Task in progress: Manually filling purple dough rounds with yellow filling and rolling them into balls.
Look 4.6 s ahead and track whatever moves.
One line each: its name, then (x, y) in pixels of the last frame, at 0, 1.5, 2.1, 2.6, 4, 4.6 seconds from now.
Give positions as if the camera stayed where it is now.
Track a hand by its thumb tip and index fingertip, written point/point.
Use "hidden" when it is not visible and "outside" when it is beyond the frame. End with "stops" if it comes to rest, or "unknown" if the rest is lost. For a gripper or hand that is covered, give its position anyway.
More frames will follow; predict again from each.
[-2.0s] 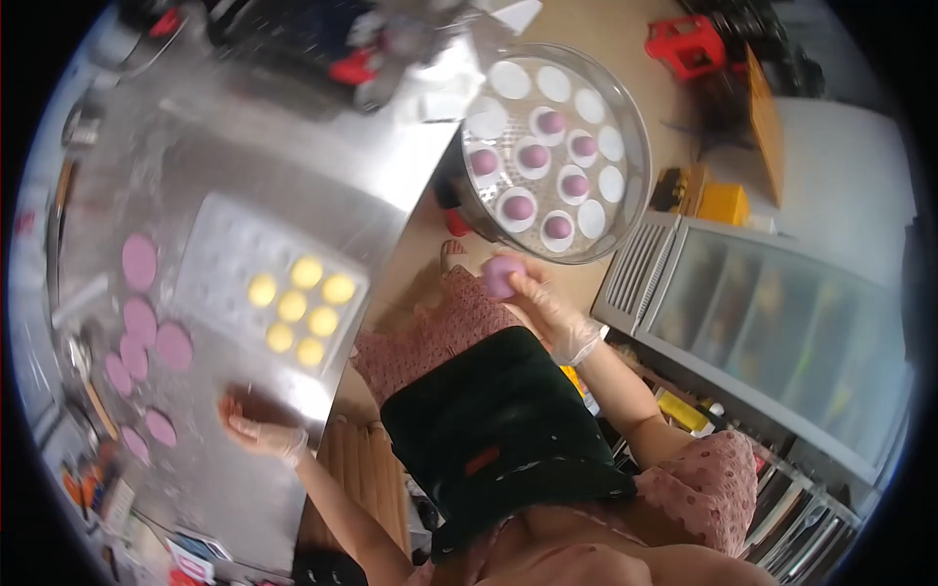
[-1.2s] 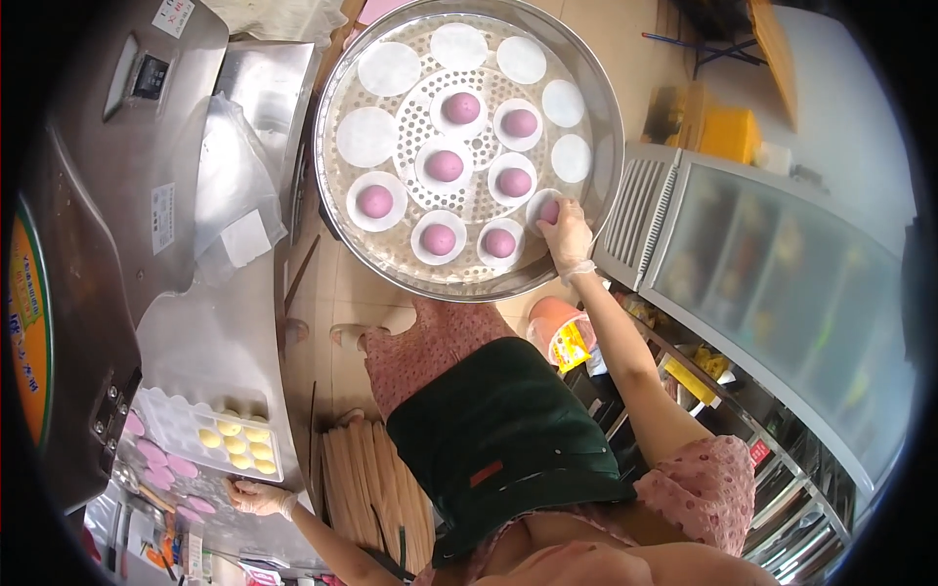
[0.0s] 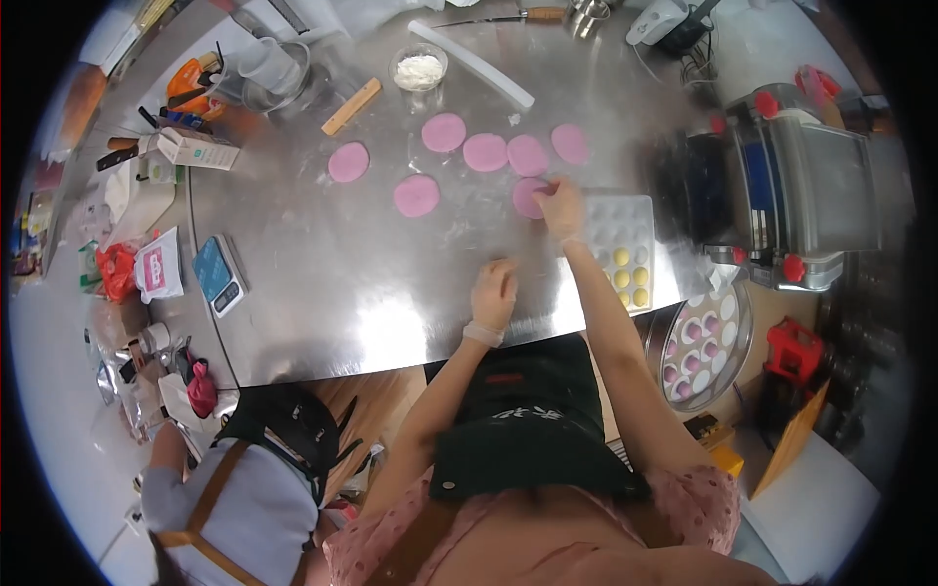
purple dough wrapper: (531, 198) (511, 272) (558, 250) (564, 256) (608, 300) (610, 300)
yellow filling ball: hidden (612, 258) (580, 264) (577, 266) (586, 294) (586, 293)
left hand: (513, 279)/(514, 264) (504, 273)/(503, 260) (545, 261)/(548, 240) (548, 257)/(556, 231) (604, 303)/(603, 276) (610, 313)/(612, 280)
right hand: (537, 193)/(552, 178) (610, 258)/(617, 250) (585, 276)/(591, 244) (566, 287)/(587, 245) (563, 316)/(581, 263) (561, 304)/(586, 251)

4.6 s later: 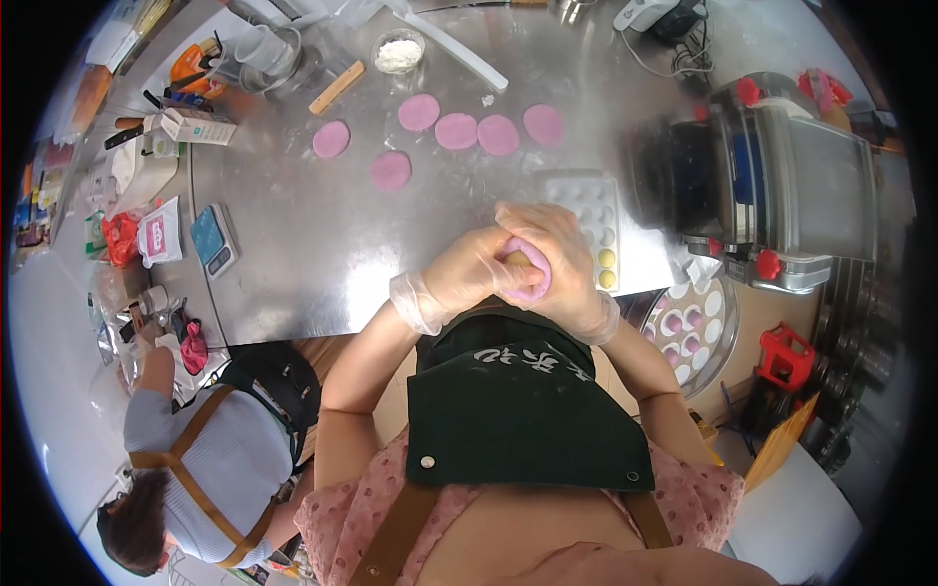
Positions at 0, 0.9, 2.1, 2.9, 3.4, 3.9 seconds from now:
purple dough wrapper: (528, 271) (532, 264) (532, 265) (531, 253) (515, 251) (505, 256)
yellow filling ball: (520, 265) (529, 260) (532, 262) (542, 251) hidden hidden
left hand: (541, 286)/(551, 255) (546, 291)/(559, 269) (548, 274)/(553, 233) (549, 270)/(546, 223) (489, 206)/(530, 165) (473, 192)/(510, 185)
right hand: (496, 274)/(510, 223) (508, 284)/(513, 228) (507, 289)/(502, 216) (509, 260)/(515, 206) (492, 286)/(514, 221) (487, 286)/(487, 239)

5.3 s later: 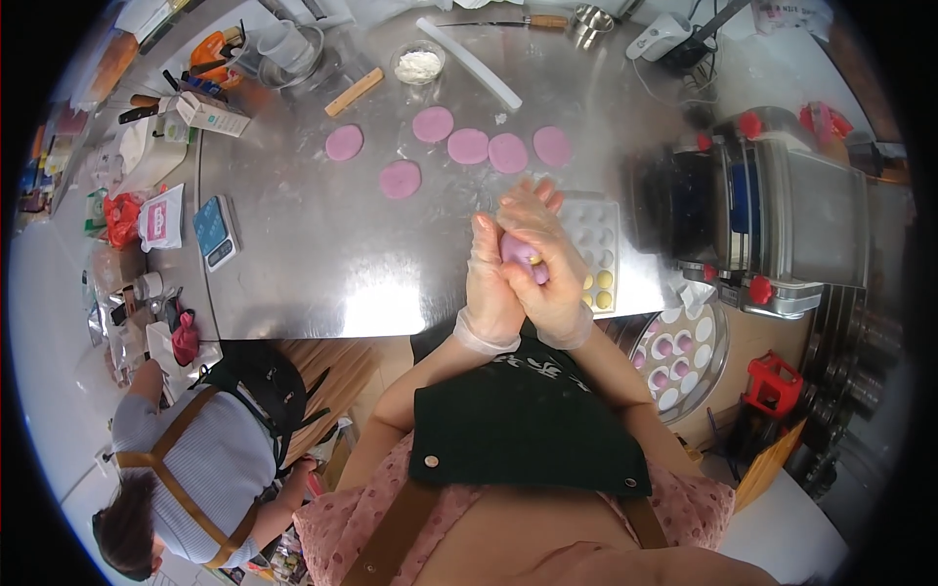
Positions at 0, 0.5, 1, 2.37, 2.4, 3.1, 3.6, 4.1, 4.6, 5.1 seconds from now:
left hand: (462, 219)/(529, 183) (474, 220)/(539, 185) (503, 198)/(557, 203) (481, 214)/(538, 203) (480, 218)/(535, 201) (464, 228)/(541, 197) (475, 248)/(541, 201) (484, 219)/(547, 215) (473, 214)/(547, 209) (462, 241)/(527, 218)
right hand: (489, 278)/(516, 218) (508, 262)/(518, 219) (489, 283)/(504, 226) (498, 271)/(522, 208) (497, 271)/(526, 205) (520, 259)/(545, 198) (507, 266)/(525, 204) (512, 252)/(533, 194) (510, 261)/(541, 197) (505, 264)/(529, 206)

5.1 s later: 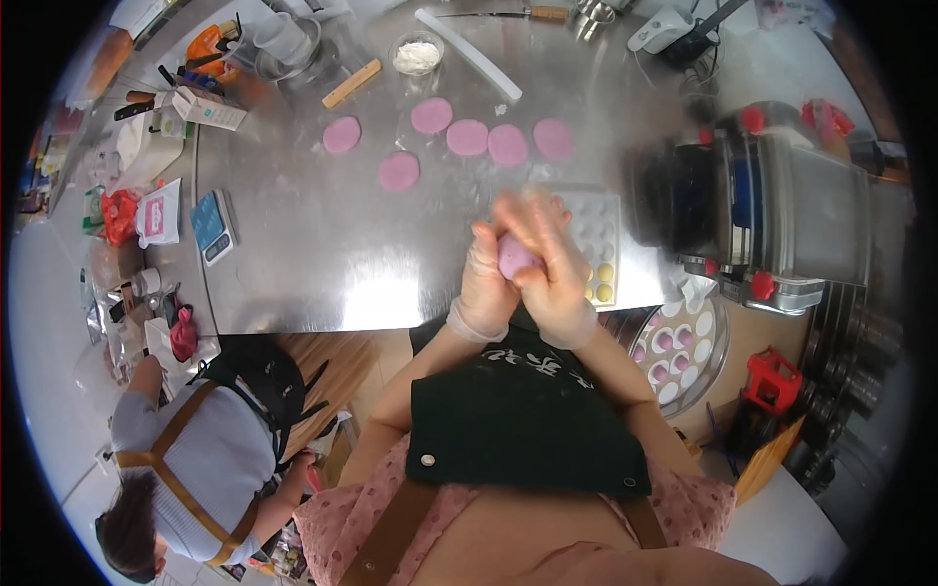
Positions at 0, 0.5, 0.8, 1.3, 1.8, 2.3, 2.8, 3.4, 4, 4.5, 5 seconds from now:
purple dough wrapper: (516, 256) (515, 248) (517, 250) (533, 253) (535, 270) (553, 285) (579, 280) (514, 314) (456, 339) (473, 310) (482, 301)
left hand: (462, 232)/(528, 210) (463, 225)/(540, 191) (481, 249)/(535, 190) (498, 265)/(546, 195) (491, 251)/(535, 201) (515, 243)/(557, 212) (547, 254)/(566, 224) (466, 298)/(518, 247) (423, 290)/(499, 296) (438, 279)/(498, 282) (454, 274)/(503, 275)
right hand: (506, 256)/(531, 197) (522, 267)/(536, 249) (517, 267)/(540, 243) (535, 251)/(560, 192) (520, 268)/(560, 189) (556, 300)/(564, 230) (587, 282)/(581, 228) (516, 309)/(546, 252) (454, 341)/(471, 292) (468, 329)/(479, 309) (485, 306)/(522, 269)

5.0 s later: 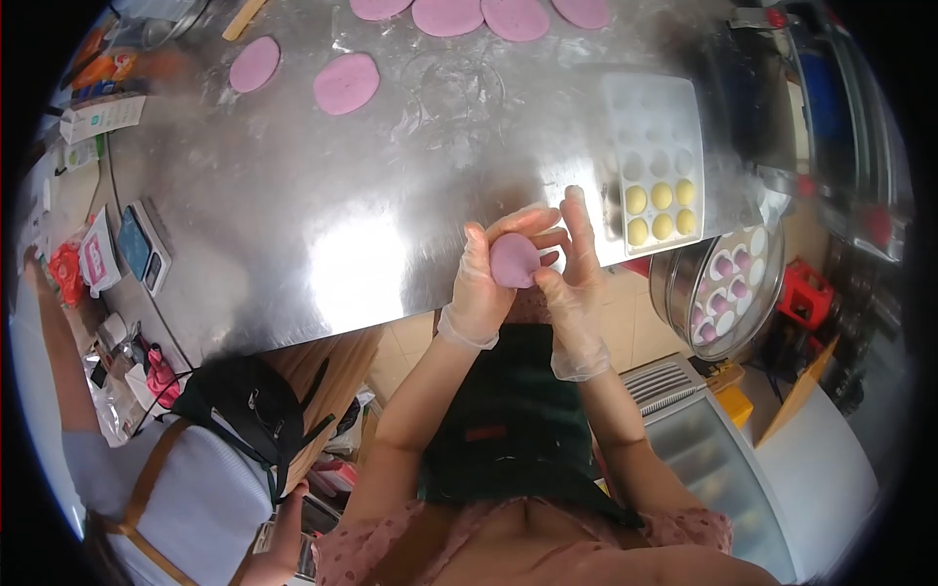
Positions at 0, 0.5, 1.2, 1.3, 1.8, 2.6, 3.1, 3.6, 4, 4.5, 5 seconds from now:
purple dough wrapper: (514, 261) (502, 234) (482, 194) (482, 205) (482, 206) (489, 212) (496, 221) (491, 216) (495, 219) (500, 229) (501, 226)
left hand: (461, 226)/(540, 212) (565, 242)/(508, 154) (457, 211)/(448, 134) (458, 240)/(457, 157) (420, 242)/(433, 141) (468, 238)/(461, 152) (476, 264)/(462, 159) (461, 209)/(462, 128) (472, 235)/(466, 134) (441, 268)/(478, 174) (481, 264)/(451, 166)
right hand: (524, 271)/(570, 198) (570, 230)/(580, 186) (488, 224)/(489, 141) (495, 200)/(490, 129) (513, 215)/(512, 139) (506, 226)/(503, 150) (527, 199)/(541, 145) (538, 217)/(535, 155) (512, 243)/(507, 168) (532, 229)/(520, 147) (539, 248)/(534, 163)

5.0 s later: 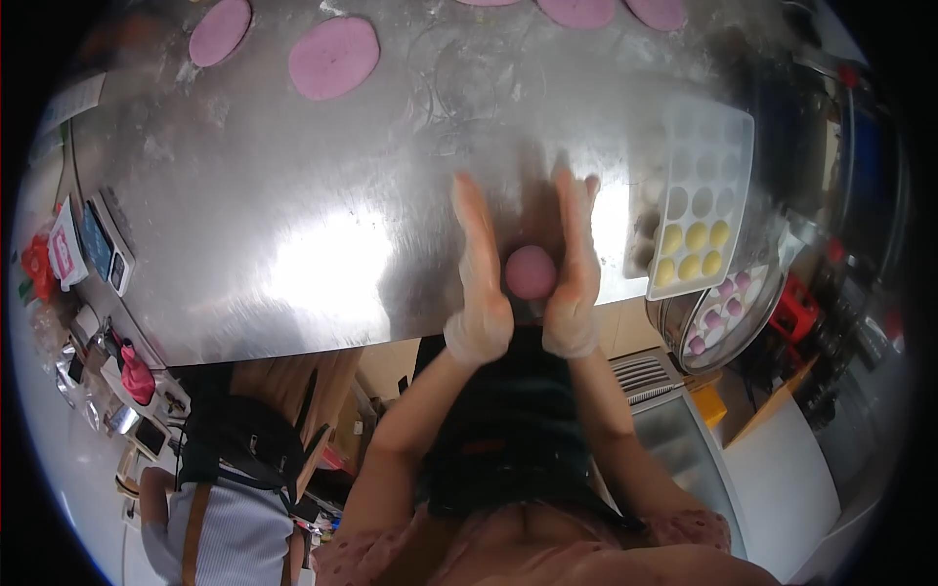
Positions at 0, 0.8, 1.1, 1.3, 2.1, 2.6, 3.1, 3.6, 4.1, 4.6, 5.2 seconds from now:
purple dough wrapper: (531, 272) (530, 274) (528, 278) (536, 273) (541, 268) (543, 263) (540, 262) (535, 268) (537, 273) (566, 294) (552, 268)
left hand: (511, 338)/(471, 180) (489, 321)/(457, 182) (490, 302)/(447, 183) unknown
right hand: (574, 307)/(572, 185) (561, 330)/(553, 201) unknown

